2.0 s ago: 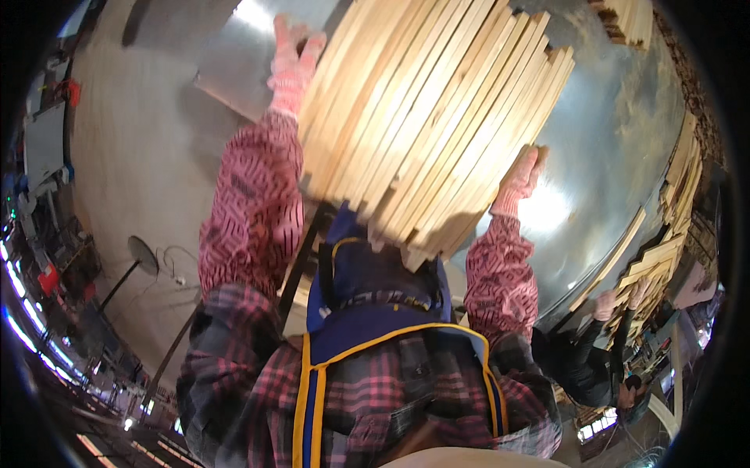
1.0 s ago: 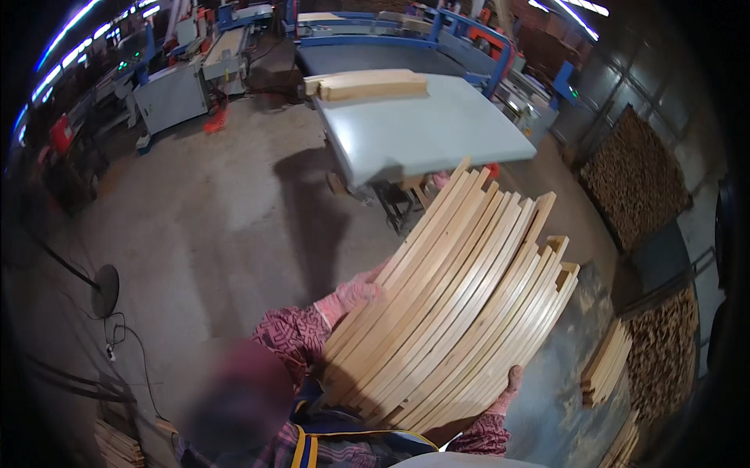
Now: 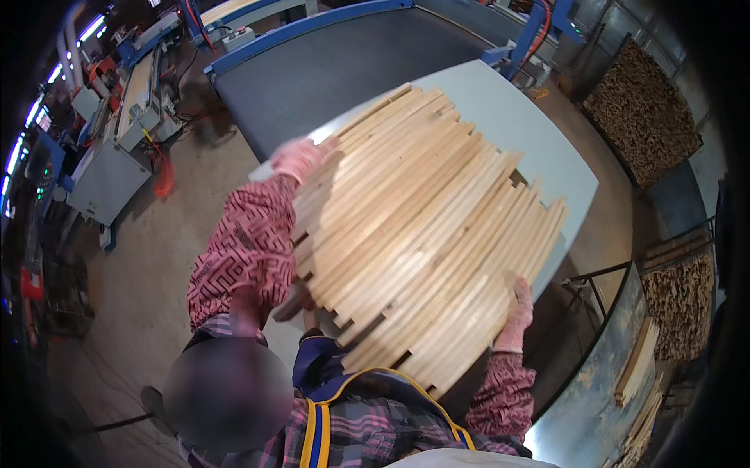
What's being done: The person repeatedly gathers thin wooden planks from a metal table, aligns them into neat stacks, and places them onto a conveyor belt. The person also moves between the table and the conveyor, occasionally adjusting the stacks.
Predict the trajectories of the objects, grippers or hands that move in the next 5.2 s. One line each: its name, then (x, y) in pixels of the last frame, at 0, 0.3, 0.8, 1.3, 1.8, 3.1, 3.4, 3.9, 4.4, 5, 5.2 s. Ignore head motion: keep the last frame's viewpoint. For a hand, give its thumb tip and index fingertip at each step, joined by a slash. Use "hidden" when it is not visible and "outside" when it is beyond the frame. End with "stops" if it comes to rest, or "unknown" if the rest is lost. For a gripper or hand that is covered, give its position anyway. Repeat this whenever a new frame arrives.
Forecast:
large bundle of wooden planks: (428, 257) (405, 196) (349, 131) (371, 96) stops
small stack of pale planks: (357, 131) (326, 83) (276, 53) (239, 91) stops
left hand: (345, 144)/(324, 140) (321, 111)/(315, 110) (300, 77)/(296, 72) (256, 246)/(253, 240) (239, 340)/(238, 333) outside outside outside/(221, 467) (182, 436)/(184, 433) (140, 376)/(143, 374) (122, 360)/(125, 358)
right hand: (521, 280)/(515, 271) (482, 218)/(475, 216) (373, 121)/(405, 127) (370, 121)/(379, 125) (213, 259)/(216, 249) outside outside/(185, 464) (169, 448)/(171, 439) (138, 390)/(141, 380) (105, 340)/(109, 332) (102, 339)/(106, 332)

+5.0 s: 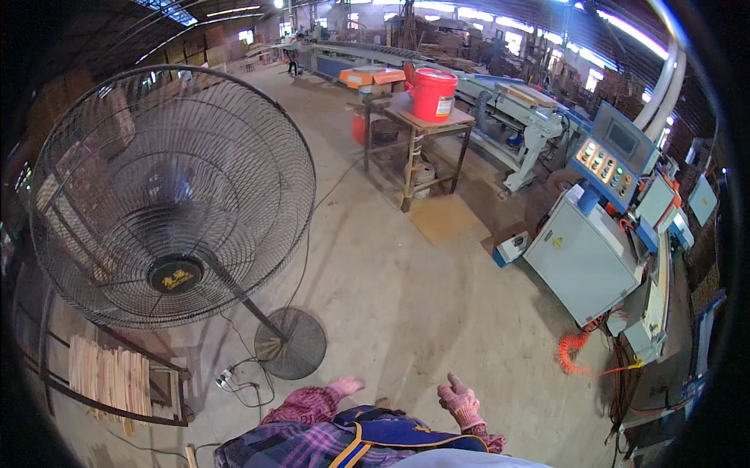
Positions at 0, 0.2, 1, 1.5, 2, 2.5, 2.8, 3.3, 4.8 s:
left hand: (364, 392)/(365, 388) (388, 358)/(390, 355) (382, 424)/(379, 420) outside outside outside unknown
right hand: (444, 390)/(454, 379) (442, 367)/(449, 359) (387, 338)/(380, 326) outside/(363, 465) outside unknown

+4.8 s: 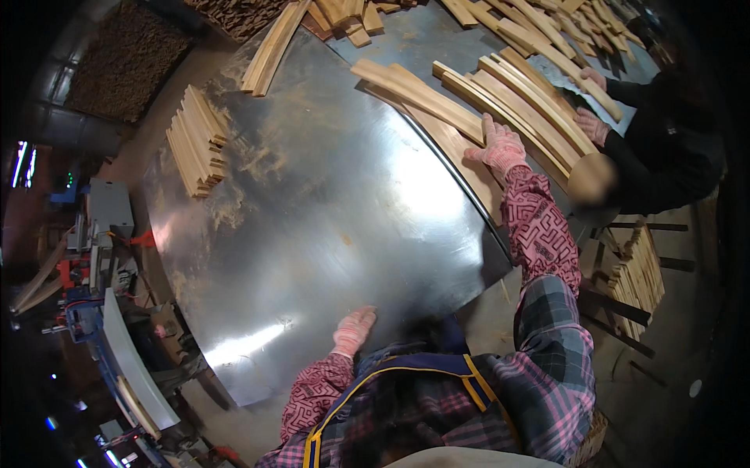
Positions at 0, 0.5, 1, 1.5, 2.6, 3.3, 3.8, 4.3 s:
small bunch of curved planks: (428, 103) (429, 117) (432, 107) (358, 175) (297, 180) (273, 205) (277, 154) (210, 131)
single reddish wooden plank: (455, 150) (417, 127) (412, 119) (334, 176) (290, 143) (308, 80) (340, 34) hidden
left hand: (373, 314)/(372, 309) (378, 290)/(378, 284) (382, 263)/(383, 261) (372, 239)/(358, 230) (316, 215)/(290, 210) (300, 245)/(265, 238) (306, 179)/(275, 171) (215, 137)/(207, 134)
right hand: (470, 156)/(489, 118) (462, 169)/(476, 128) (473, 169)/(480, 124) (362, 220)/(374, 214) (321, 189)/(322, 176) (321, 107)/(325, 107) (311, 169)/(309, 174) (310, 185)/(304, 190)

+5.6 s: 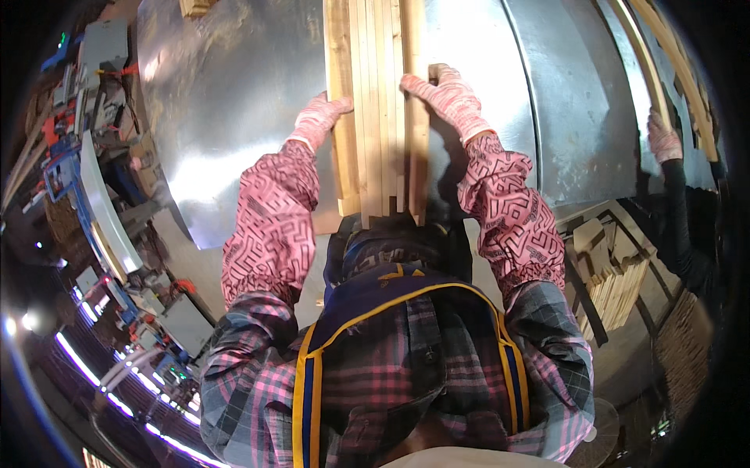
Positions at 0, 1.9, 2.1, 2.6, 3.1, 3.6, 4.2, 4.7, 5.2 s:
narrow stack of curved planks: (384, 105) (408, 88) (421, 91) (295, 179) (103, 285) (123, 343) (111, 294) (101, 301) (102, 268)
single golden-brown plank: (341, 105) (384, 307) (360, 322) hidden hidden hidden hidden hidden hidden
left hand: (352, 97)/(335, 90) (386, 302)/(382, 302) (356, 314)/(355, 314) (328, 178)/(318, 159) (267, 211)/(254, 156) (168, 294)/(158, 282) (122, 270)/(125, 261) (122, 283)/(124, 270) (139, 297)/(136, 295)
right hand: (407, 80)/(439, 67) (472, 59)/(438, 35) (499, 70)/(468, 42) (465, 100)/(470, 98) (278, 170)/(303, 145) (148, 285)/(153, 267) (114, 263)/(120, 257) (110, 253)/(112, 243) (103, 246)/(103, 231)

